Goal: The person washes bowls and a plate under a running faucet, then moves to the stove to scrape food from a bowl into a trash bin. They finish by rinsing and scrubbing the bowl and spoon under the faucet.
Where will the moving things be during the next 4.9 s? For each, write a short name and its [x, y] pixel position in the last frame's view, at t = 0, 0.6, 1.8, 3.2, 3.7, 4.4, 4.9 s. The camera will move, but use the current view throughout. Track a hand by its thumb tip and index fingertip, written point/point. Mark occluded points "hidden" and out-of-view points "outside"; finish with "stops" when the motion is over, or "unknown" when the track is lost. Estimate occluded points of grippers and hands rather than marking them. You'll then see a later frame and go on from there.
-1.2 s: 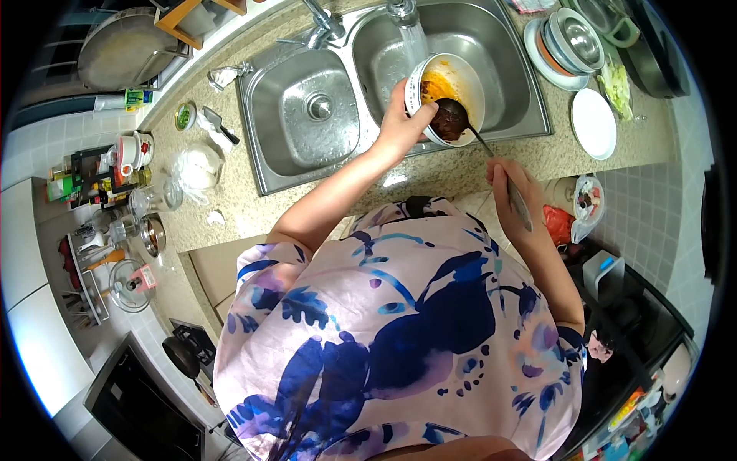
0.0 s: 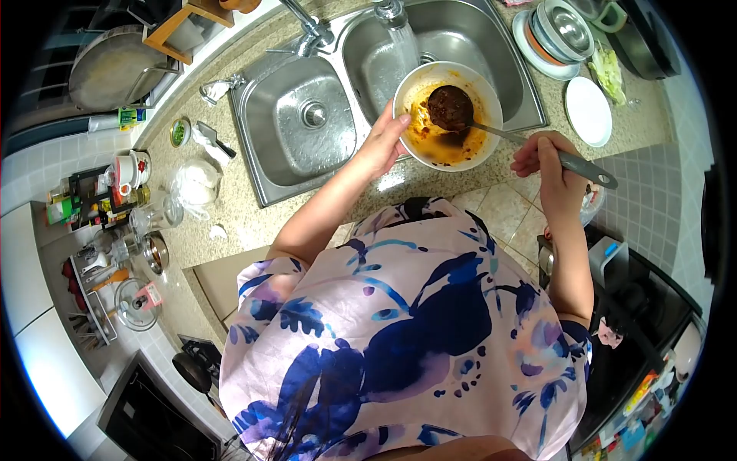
white ceramic bowl: [448, 116] [433, 111] [557, 179] [624, 195] [636, 204] [636, 173] [543, 62]
metal ladle with grey handle: [516, 138] [497, 153] [605, 228] [616, 197] [651, 230] [664, 213] [632, 103]
left hand: [408, 114]/[408, 93] [394, 106]/[397, 88] [542, 162]/[540, 150] [625, 195]/[617, 181] [635, 203]/[627, 186] [629, 181]/[623, 161] [539, 80]/[522, 64]
right hand: [542, 140]/[527, 145] [516, 150]/[508, 166] [623, 244]/[610, 246] [617, 202]/[616, 200] [653, 237]/[651, 234] [676, 228]/[670, 227] [646, 107]/[639, 110]

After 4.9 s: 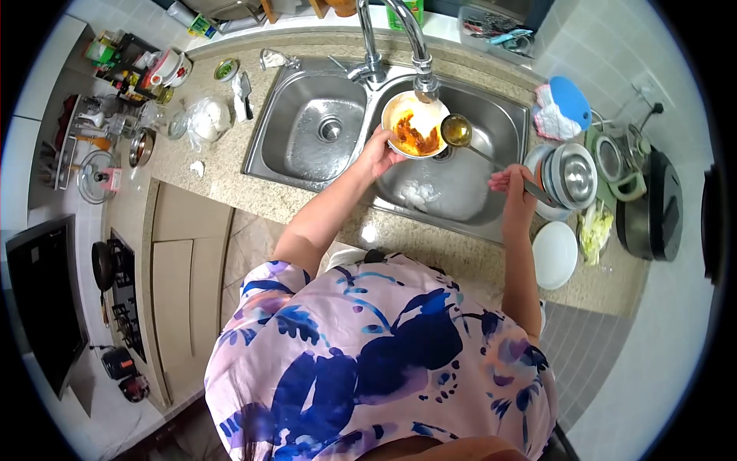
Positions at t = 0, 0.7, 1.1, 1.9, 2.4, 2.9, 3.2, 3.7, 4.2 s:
white ceramic bowl: [417, 124] [426, 132] [429, 140] [398, 105] [395, 123] [426, 134] [420, 121] [441, 116] [430, 110]
metal ladle with grey handle: [493, 163] [482, 147] [486, 154] [449, 132] [467, 155] [448, 137] [448, 128] [462, 122] [449, 131]
left hand: [398, 135]/[399, 124] [410, 124]/[419, 133] [435, 124]/[417, 126] [409, 122]/[386, 95] [404, 130]/[379, 109] [407, 136]/[410, 126] [399, 128]/[409, 119] [419, 126]/[419, 102] [414, 119]/[411, 94]
right hand: [516, 169]/[505, 173] [499, 153]/[490, 156] [499, 160]/[492, 162] [439, 122]/[439, 133] [488, 151]/[475, 153] [456, 137]/[451, 142] [452, 135]/[454, 135] [467, 138]/[465, 132] [454, 142]/[452, 136]

